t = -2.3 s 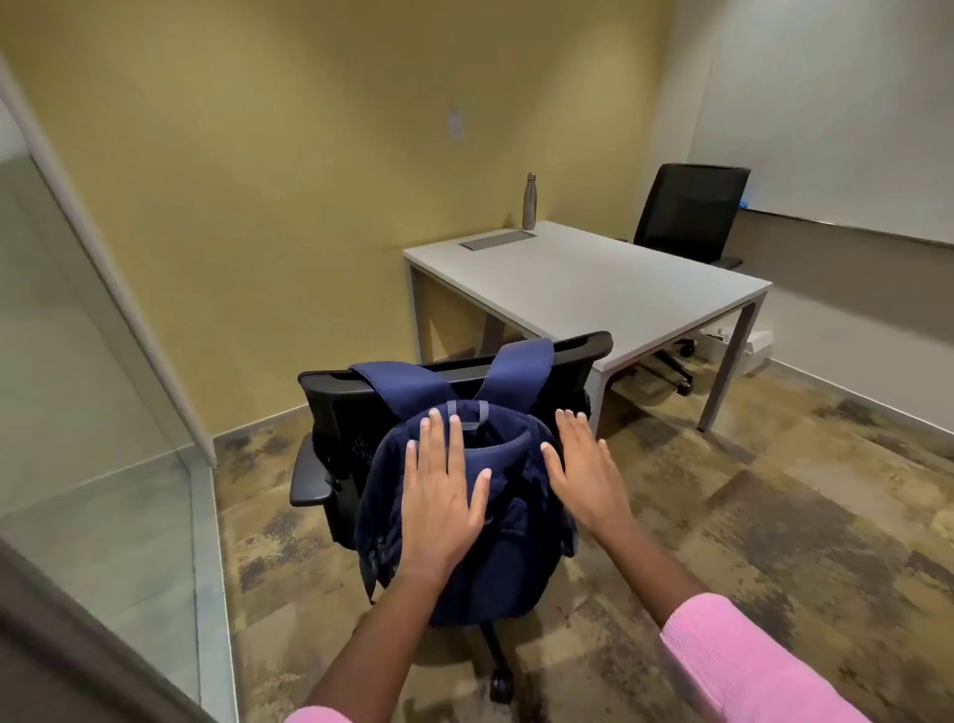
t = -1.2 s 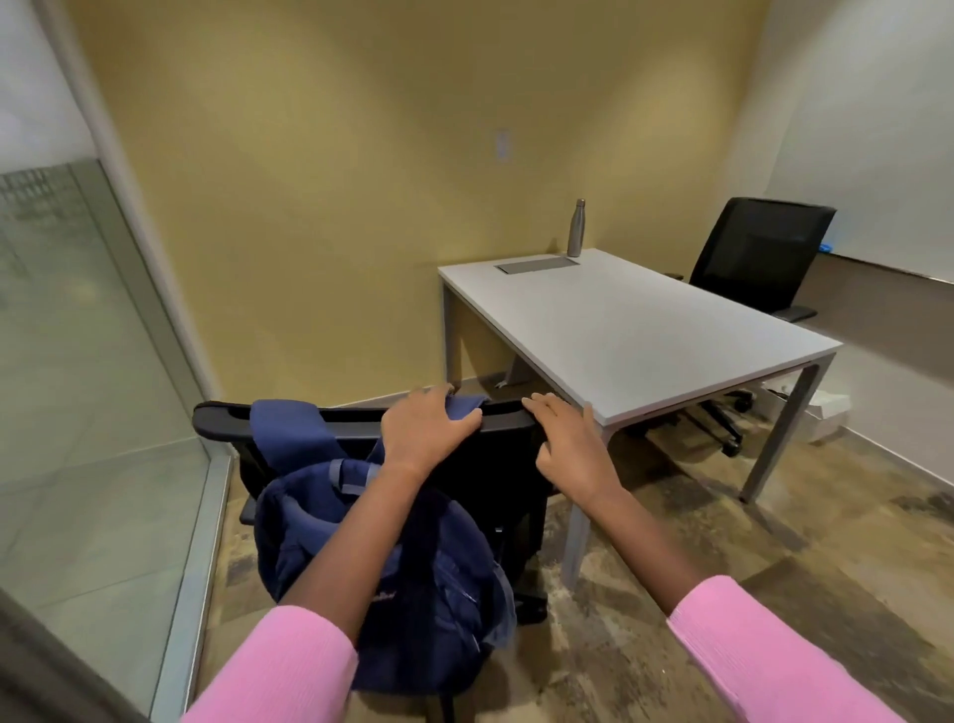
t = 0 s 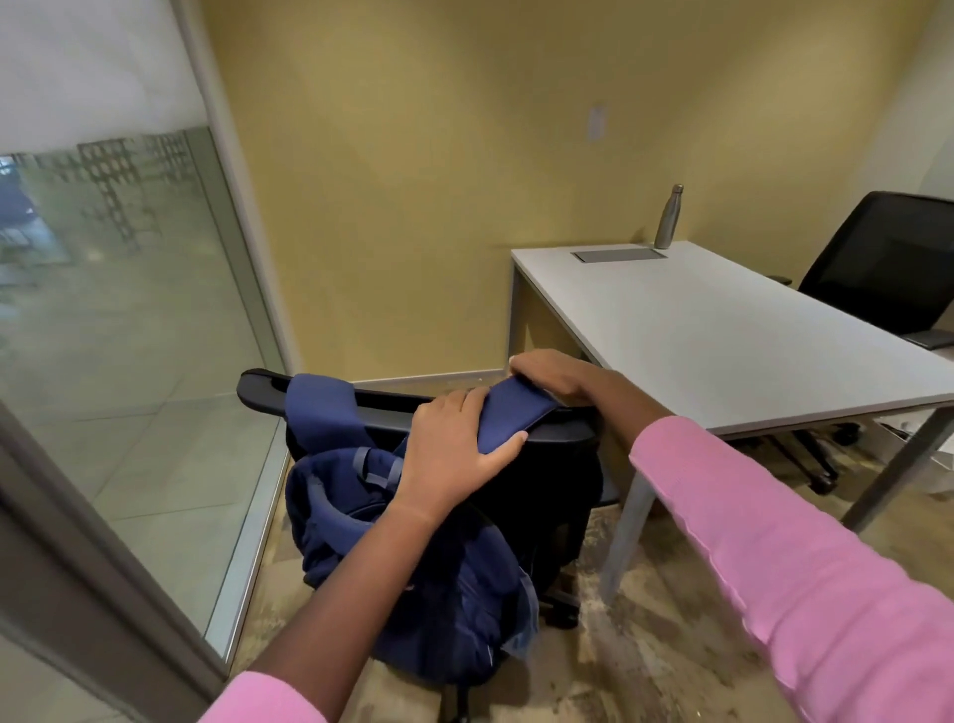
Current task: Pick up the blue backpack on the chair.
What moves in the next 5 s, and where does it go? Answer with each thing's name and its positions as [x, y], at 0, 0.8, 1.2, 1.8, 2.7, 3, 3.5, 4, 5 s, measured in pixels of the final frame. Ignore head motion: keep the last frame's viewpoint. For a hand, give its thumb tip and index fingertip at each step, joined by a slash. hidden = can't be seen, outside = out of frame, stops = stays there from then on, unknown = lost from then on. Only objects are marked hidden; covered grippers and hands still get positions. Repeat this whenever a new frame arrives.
blue backpack: [410, 564] [454, 582] [442, 628] [427, 629] [407, 623] [409, 620] [393, 616] [366, 618] [291, 642]
black office chair: [440, 484] [460, 486] [467, 479] stops
left hand: [521, 425]/[490, 392] [565, 461]/[567, 395] [584, 500]/[588, 423] [505, 573]/[509, 458] [478, 577]/[477, 532] [474, 583]/[475, 538] [447, 429]/[455, 409] [383, 417]/[386, 415] [239, 481]/[260, 457]
right hand: [516, 365]/[522, 385] [605, 371]/[627, 409] [587, 515]/[580, 429] [592, 474]/[573, 420] [473, 602]/[545, 514] [513, 572]/[539, 529] [522, 580]/[524, 574] [485, 574]/[496, 570] [377, 531]/[374, 528]

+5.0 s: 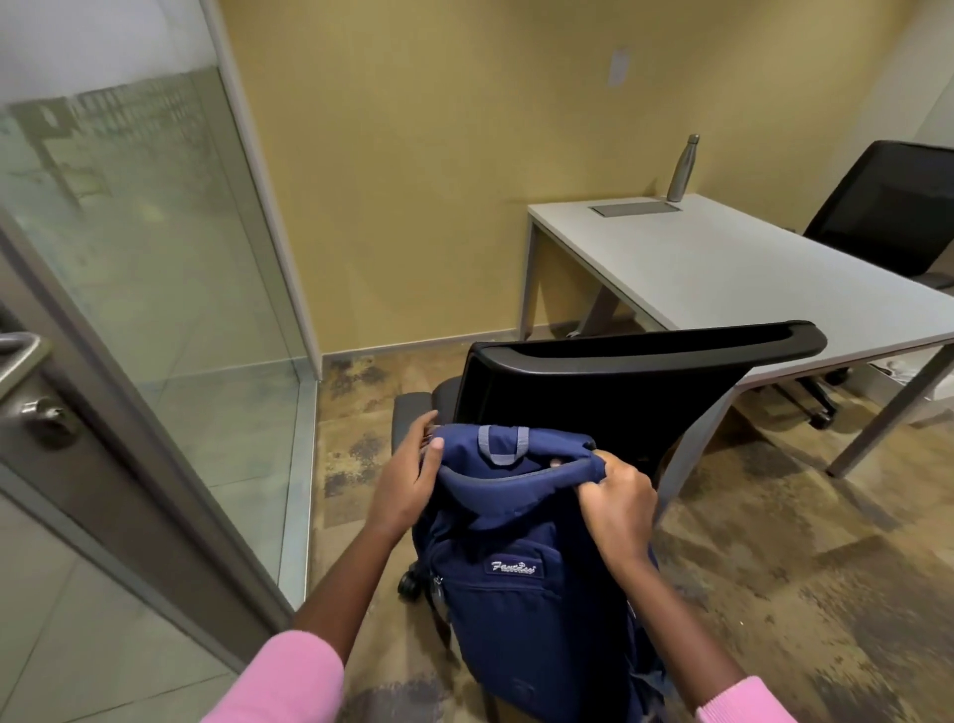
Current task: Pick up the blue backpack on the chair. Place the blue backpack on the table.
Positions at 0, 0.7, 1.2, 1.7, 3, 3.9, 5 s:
blue backpack: [525, 578] [379, 470] [328, 356] [335, 245] [428, 198] [455, 157] [542, 124]
left hand: [441, 435]/[436, 413] [290, 394]/[274, 360] [238, 253]/[228, 229] [262, 136]/[254, 119] [389, 154]/[386, 140] [431, 115]/[431, 105] [522, 94]/[525, 87]
right hand: [585, 472]/[577, 471] [433, 361]/[424, 366] [382, 239]/[385, 243] [395, 159]/[425, 152] [472, 175]/[492, 175] [496, 134]/[512, 133] [583, 105]/[599, 103]

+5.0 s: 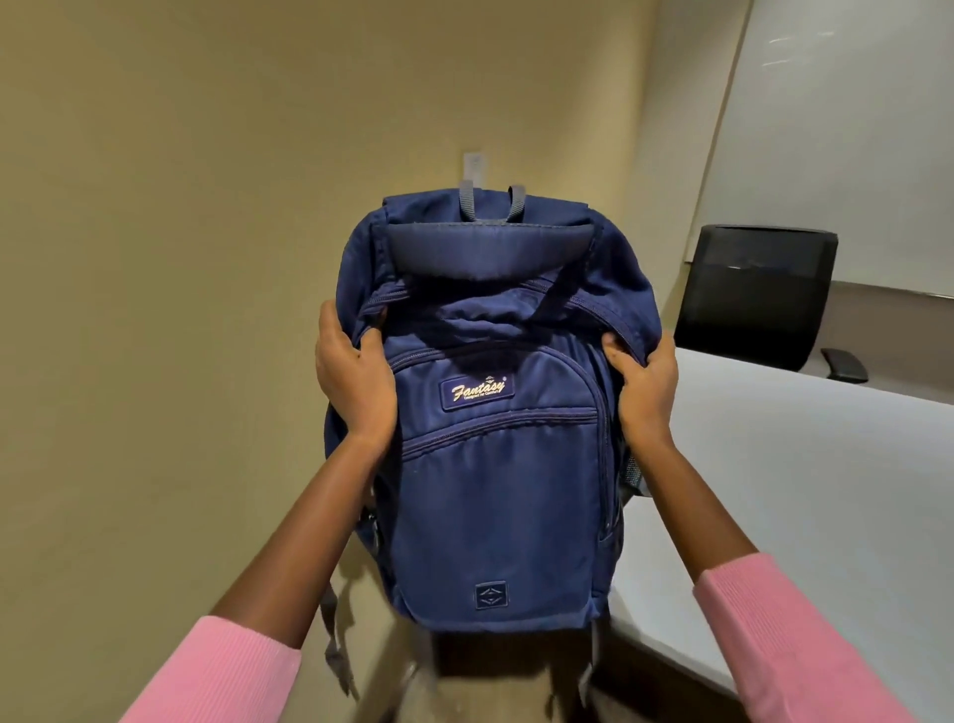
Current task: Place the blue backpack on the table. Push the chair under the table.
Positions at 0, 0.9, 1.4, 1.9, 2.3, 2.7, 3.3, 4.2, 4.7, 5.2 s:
blue backpack: [489, 417] [473, 349] [466, 363] [456, 369] [452, 374] [451, 374] [458, 369] stops
left hand: [359, 332]/[357, 306] [404, 298]/[398, 294] [406, 316]/[388, 306] [506, 438]/[485, 400] [494, 436]/[477, 398] [493, 436]/[478, 402] [482, 539]/[466, 496] outside outside unknown
right hand: [605, 335]/[633, 314] [513, 275]/[518, 265] [508, 291]/[514, 284] [537, 417]/[551, 419] [527, 416]/[546, 425] [521, 411]/[540, 414] [519, 485]/[538, 470] outside outside unknown

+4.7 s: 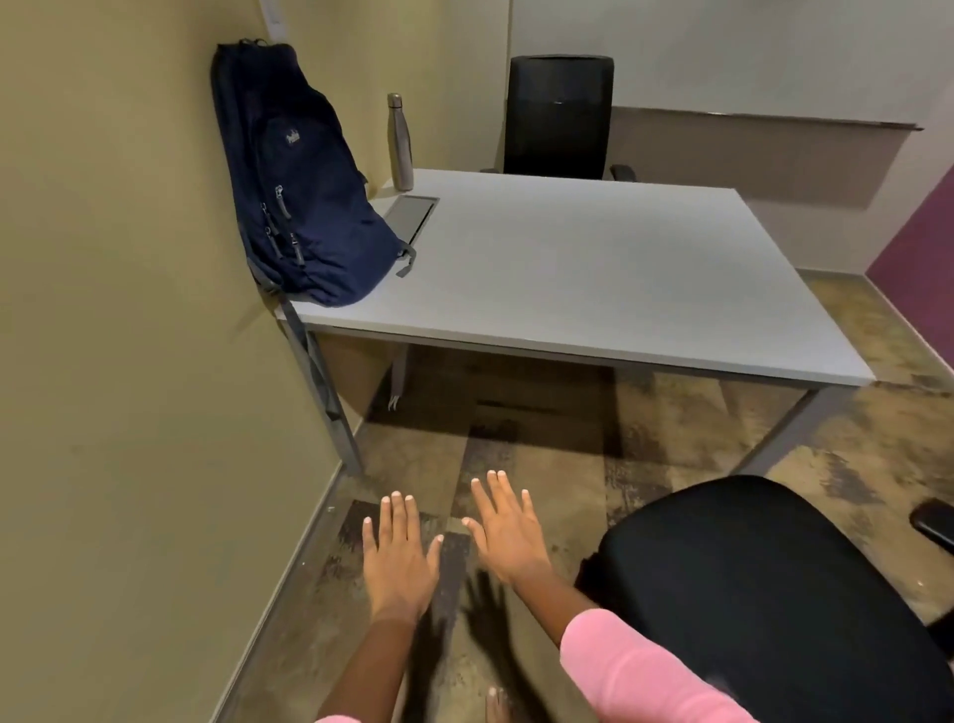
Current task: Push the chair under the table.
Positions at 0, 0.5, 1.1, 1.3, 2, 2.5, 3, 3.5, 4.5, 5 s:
black office chair: [775, 619] [775, 619] [775, 619] [775, 619] [775, 619] [775, 619] [775, 619] [775, 619] outside outside
left hand: [438, 530]/[405, 491] [539, 643]/[498, 586] outside unknown
right hand: [466, 516]/[476, 475] [565, 635]/[571, 578] outside outside outside outside outside outside outside outside

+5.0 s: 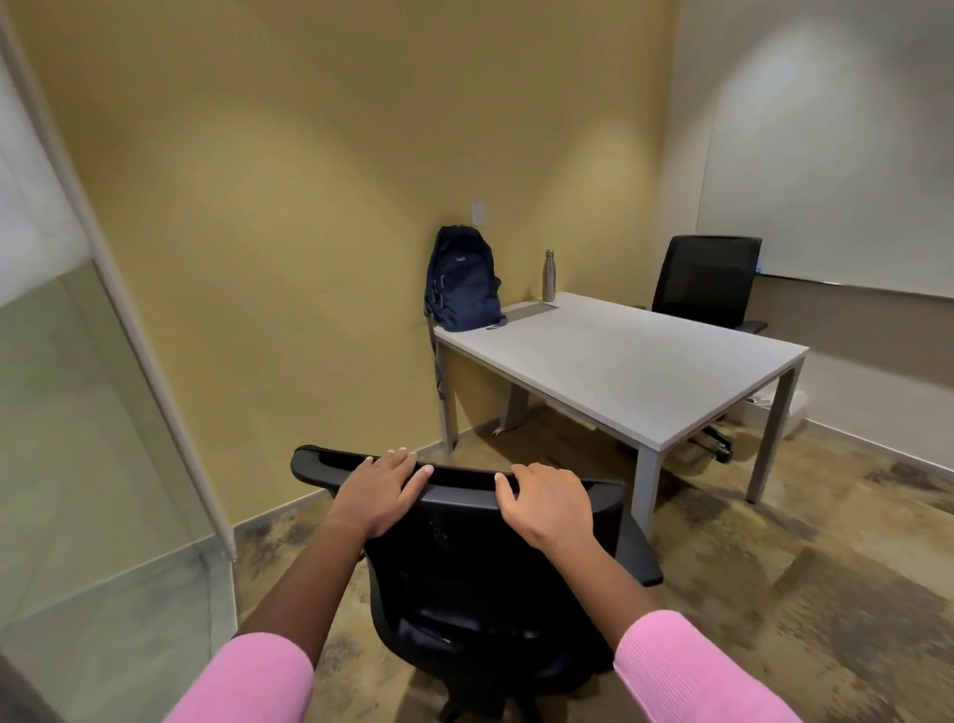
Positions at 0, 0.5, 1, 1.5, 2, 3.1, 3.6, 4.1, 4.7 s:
black office chair: [477, 574] [483, 560] [497, 523] [497, 490] [494, 465] [489, 414] [481, 403] [472, 401] [476, 396]
left hand: [425, 471]/[419, 455] [440, 445]/[433, 450] [465, 412]/[447, 428] [466, 381]/[450, 403] [450, 355]/[435, 376] [440, 314]/[444, 320] [430, 308]/[436, 308] [418, 305]/[425, 304] [416, 293]/[427, 300]
right hand: [499, 470]/[514, 480] [519, 448]/[523, 460] [537, 411]/[534, 424] [531, 384]/[537, 404] [507, 360]/[510, 378] [484, 321]/[488, 327] [461, 313]/[468, 321] [438, 311]/[449, 313] [440, 306]/[449, 314]

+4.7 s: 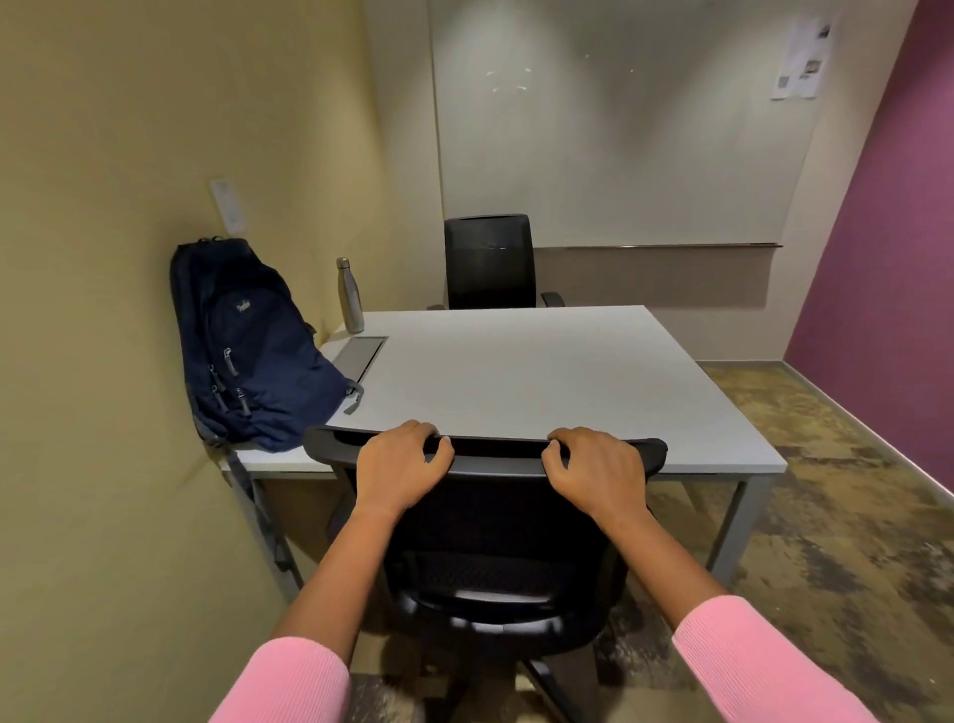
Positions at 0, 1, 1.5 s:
black office chair: [496, 544] [440, 452] [445, 453]
left hand: [446, 434]/[439, 434] [423, 371]/[417, 380] [424, 370]/[418, 381]
right hand: [553, 439]/[553, 445] [507, 375]/[504, 374] [513, 373]/[510, 374]

